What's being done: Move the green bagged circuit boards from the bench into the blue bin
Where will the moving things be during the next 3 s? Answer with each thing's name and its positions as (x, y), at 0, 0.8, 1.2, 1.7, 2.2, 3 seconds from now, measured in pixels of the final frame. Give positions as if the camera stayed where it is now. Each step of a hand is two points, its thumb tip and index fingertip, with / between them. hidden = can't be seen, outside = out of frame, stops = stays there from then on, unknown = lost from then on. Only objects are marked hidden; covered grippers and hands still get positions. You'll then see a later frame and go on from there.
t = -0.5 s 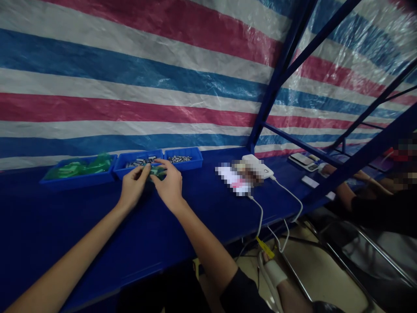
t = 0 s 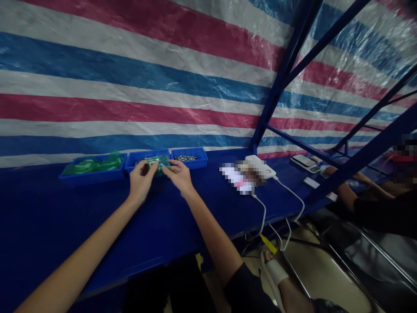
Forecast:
green bagged circuit board: (160, 163) (169, 164) (125, 161) (84, 166) (98, 167) (103, 165)
left hand: (158, 164)/(157, 165) (160, 172)/(165, 171) (132, 158)/(131, 157) (91, 166)/(95, 162) (107, 172)/(107, 169) (103, 167)/(106, 165)
right hand: (162, 167)/(166, 162) (176, 168)/(170, 167) (162, 172)/(165, 164) (167, 167)/(165, 168) (165, 170)/(162, 173) (193, 170)/(195, 160)

